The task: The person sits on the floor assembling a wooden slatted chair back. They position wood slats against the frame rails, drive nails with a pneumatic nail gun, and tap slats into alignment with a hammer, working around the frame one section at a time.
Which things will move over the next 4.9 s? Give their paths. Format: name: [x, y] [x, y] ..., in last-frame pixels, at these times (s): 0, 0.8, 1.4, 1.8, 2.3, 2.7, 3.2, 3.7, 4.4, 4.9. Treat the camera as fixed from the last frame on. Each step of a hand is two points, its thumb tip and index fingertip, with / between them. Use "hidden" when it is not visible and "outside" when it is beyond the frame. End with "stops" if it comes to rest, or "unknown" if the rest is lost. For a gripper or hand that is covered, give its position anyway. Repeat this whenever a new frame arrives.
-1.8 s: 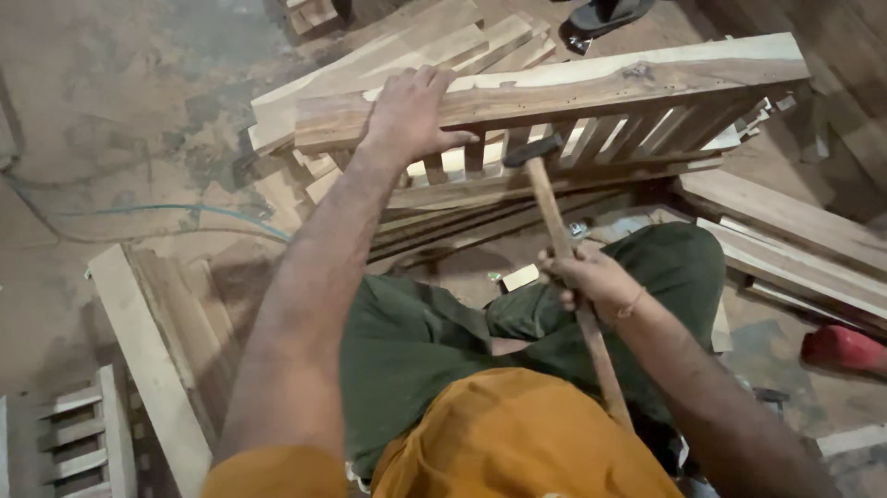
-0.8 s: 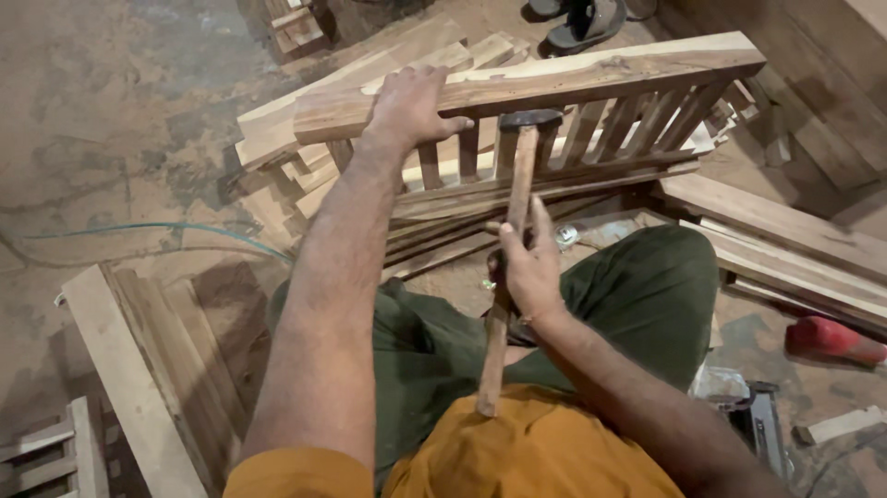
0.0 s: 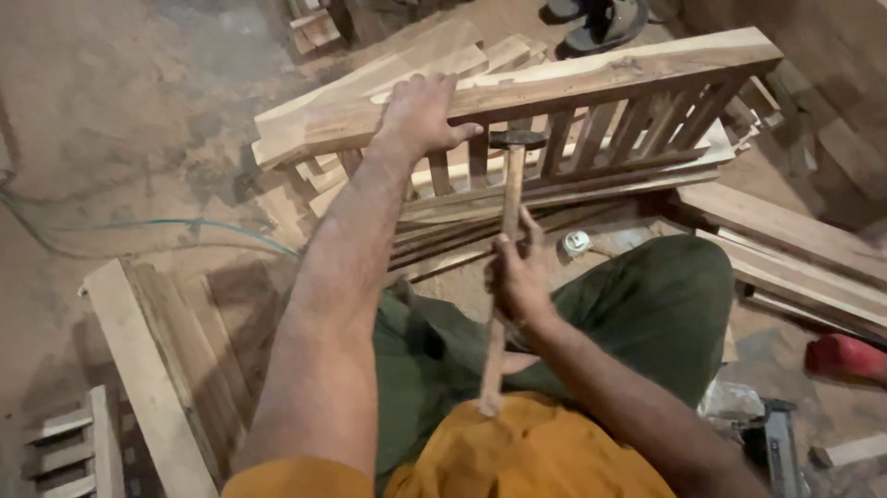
wooden slatted chair back: [534, 127] [546, 127] [543, 133] stops
wooden-handled hammer: [504, 263] [638, 167] [620, 144] [557, 322] [523, 326] stops
small wooden spacer block: [524, 289] [524, 289] [524, 289] [524, 289] [513, 268] [504, 251] [504, 172] [508, 170] [468, 186] [470, 174]
left hand: [477, 135]/[452, 84] [467, 101]/[452, 88] [464, 111]/[449, 93] unknown
right hand: [498, 241]/[518, 211] [587, 183]/[609, 166] [577, 172]/[600, 157] [526, 305]/[535, 300] [516, 286]/[521, 284] [499, 247]/[505, 238] [503, 176]/[498, 177] [508, 163]/[503, 167] [466, 181]/[463, 187] [471, 164]/[468, 169]

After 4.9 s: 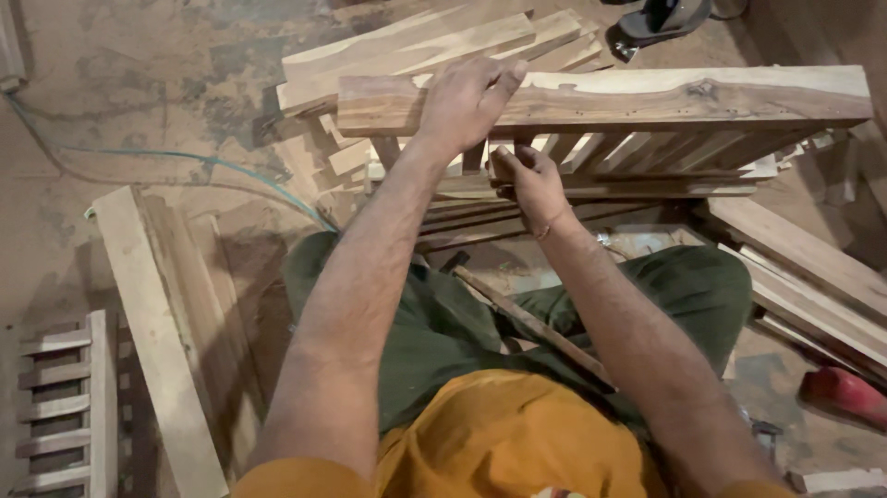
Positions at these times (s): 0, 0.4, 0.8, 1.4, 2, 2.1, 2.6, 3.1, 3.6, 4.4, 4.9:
wooden slatted chair back: [589, 136] [589, 127] [575, 132] [578, 127] [553, 128] [557, 127] [579, 129] [591, 132] stops
wooden-handled hammer: [531, 322] [531, 322] [531, 322] [531, 322] [531, 322] [531, 322] [531, 322] [518, 319] [597, 285] [518, 278] [510, 277]
small wooden spacer block: [500, 159] [460, 176] [465, 161] [457, 177] [422, 158] [421, 158] [466, 238] [495, 265] stops
left hand: [520, 72]/[504, 78] [476, 86]/[457, 68] [478, 88]/[458, 67] [470, 90]/[451, 63] [457, 99]/[428, 76] [456, 101]/[428, 76] [453, 110]/[423, 74] [517, 146]/[485, 64] [508, 143]/[484, 61] [504, 143]/[486, 64] [499, 142]/[486, 64]
right hand: [503, 149]/[499, 153] [461, 178]/[457, 179] [466, 155]/[462, 163] [454, 171]/[451, 174] [418, 150]/[416, 159] [417, 148]/[415, 156] [470, 247]/[475, 225] [488, 310]/[491, 292] [595, 230]/[574, 240] [540, 232]/[520, 236] [527, 231]/[511, 234]

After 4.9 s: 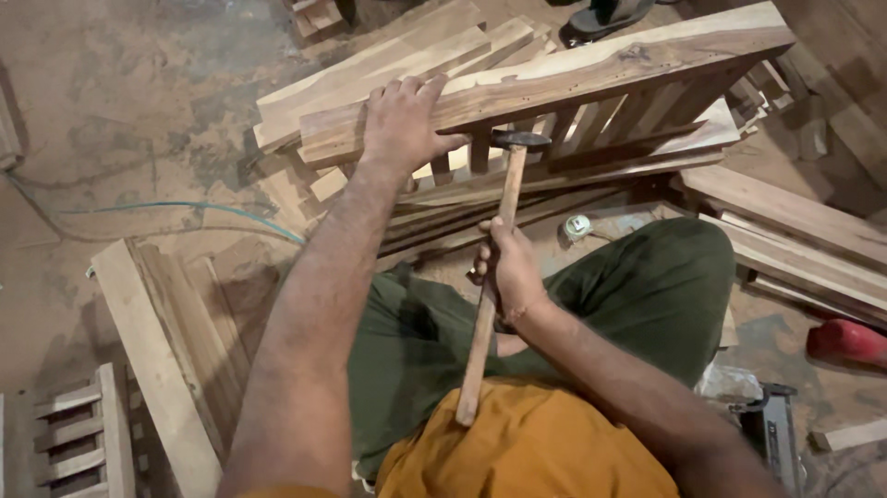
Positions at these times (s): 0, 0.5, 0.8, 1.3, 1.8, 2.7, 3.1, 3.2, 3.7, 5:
wooden slatted chair back: [543, 118] [542, 122] [545, 120] [553, 120] [546, 119] [551, 115] [552, 118] [550, 117] [551, 122] [518, 125]
wooden-handled hammer: [495, 270] [512, 268] [643, 201] [574, 330] [644, 145] [636, 156] [629, 129] [627, 142] [578, 250] [545, 331]
pneumatic nail gun: [755, 422] [755, 422] [755, 422] [755, 422] [755, 422] [755, 422] [755, 422] [755, 422] [755, 422] [839, 366]
left hand: [464, 144]/[440, 75] [469, 146]/[438, 74] [500, 137]/[440, 83] [482, 143]/[447, 73] [479, 88]/[449, 73] [477, 86]/[454, 79] [477, 86]/[453, 82] [475, 87]/[453, 82] [494, 110]/[452, 73] [414, 100]/[385, 81]
right hand: [502, 222]/[488, 228] [521, 224]/[507, 231] [626, 187]/[624, 191] [542, 281]/[538, 290] [597, 173]/[608, 156] [575, 190]/[596, 177] [571, 175]/[589, 156] [565, 178]/[586, 157] [545, 250]/[555, 248] [798, 365]/[813, 343]

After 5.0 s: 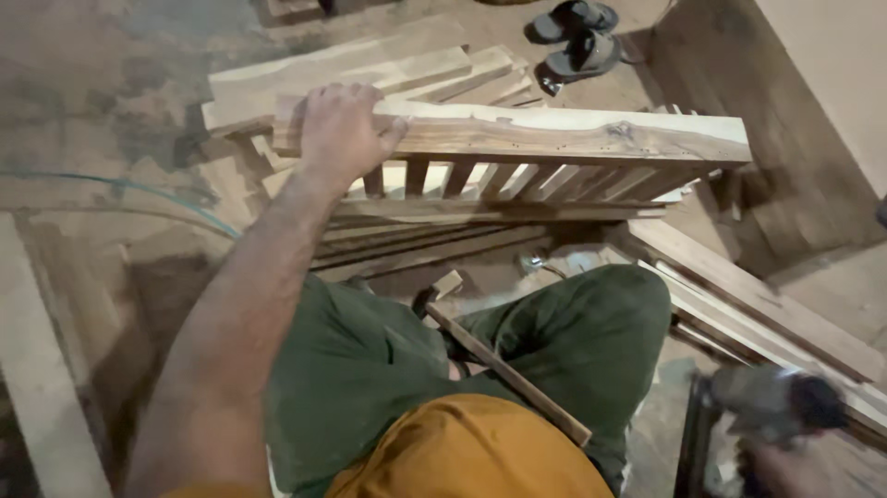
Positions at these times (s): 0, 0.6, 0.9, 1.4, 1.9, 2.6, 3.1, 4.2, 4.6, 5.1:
wooden slatted chair back: [506, 166] [486, 163] [479, 154] [479, 154] [488, 157] [491, 162] [504, 166] [520, 165] [522, 162] [511, 161]
pneumatic nail gun: [755, 422] [674, 94] [592, 93] [595, 94] [610, 98] [633, 129] [638, 140] [631, 172] [634, 165] [640, 151]
left hand: [407, 123]/[377, 97] [407, 118]/[380, 95] [405, 118]/[375, 98] [405, 119]/[371, 98] [407, 117]/[378, 94] [420, 161]/[381, 91] [435, 168]/[376, 87] [405, 180]/[379, 82] [388, 124]/[356, 78] [383, 108]/[361, 94]
right hand: [723, 417]/[732, 396] [647, 109]/[642, 92] [594, 121]/[586, 102] [593, 131]/[594, 112] [591, 130]/[595, 114] [615, 145]/[619, 132] [611, 150]/[615, 148] [590, 184]/[599, 160] [596, 181]/[617, 166] [608, 162]/[635, 148]

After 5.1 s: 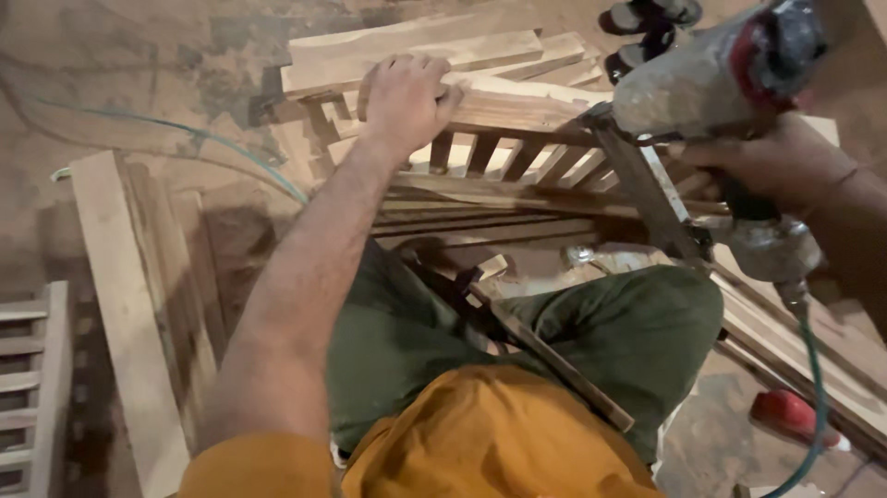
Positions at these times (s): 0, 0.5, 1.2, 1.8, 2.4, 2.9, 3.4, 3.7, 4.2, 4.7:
wooden slatted chair back: [582, 149] [563, 144] [574, 148] [581, 149] [573, 153] [579, 156] [575, 149] [572, 141] stops
pneumatic nail gun: [721, 149] [647, 96] [640, 117] [643, 116] [641, 116] [641, 155] [583, 270] [575, 274] [576, 266] [576, 266]
left hand: [465, 86]/[445, 71] [464, 87]/[445, 70] [463, 86]/[445, 57] [484, 137]/[493, 131] [491, 137]/[484, 123] [481, 141]/[472, 75] [486, 139]/[471, 81] [486, 137]/[466, 81] [481, 95]/[466, 93] unknown
right hand: [682, 159]/[711, 148] [624, 105]/[627, 97] [603, 130]/[602, 110] [607, 134]/[615, 117] [613, 131]/[610, 115] [618, 154]/[624, 142] [563, 278]/[567, 274] [555, 281]/[556, 275] [486, 278]/[479, 261] [456, 282]/[450, 265]

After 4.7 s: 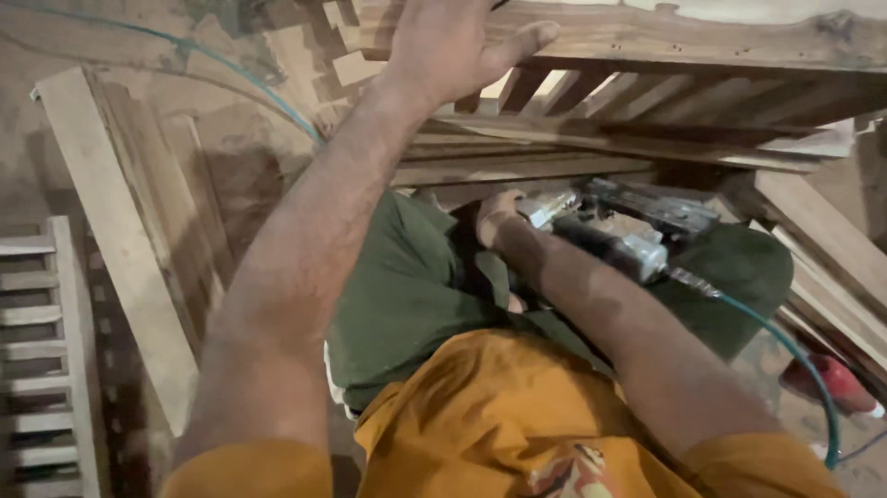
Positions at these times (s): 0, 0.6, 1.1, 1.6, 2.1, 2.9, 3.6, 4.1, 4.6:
wooden slatted chair back: [655, 70] [658, 65] [679, 69] [687, 66] [689, 68] stops
small wooden spacer block: hidden hidden [580, 123] [554, 103] [556, 99] [528, 135] [528, 134] [516, 166] [503, 155]
right hand: [478, 227]/[472, 207] [500, 218]/[501, 209] [578, 147]/[570, 121] [549, 127]/[549, 117] [554, 115]/[556, 112] [526, 122]/[529, 126] [525, 130]/[529, 130] [512, 168]/[518, 167] [502, 159]/[507, 156]

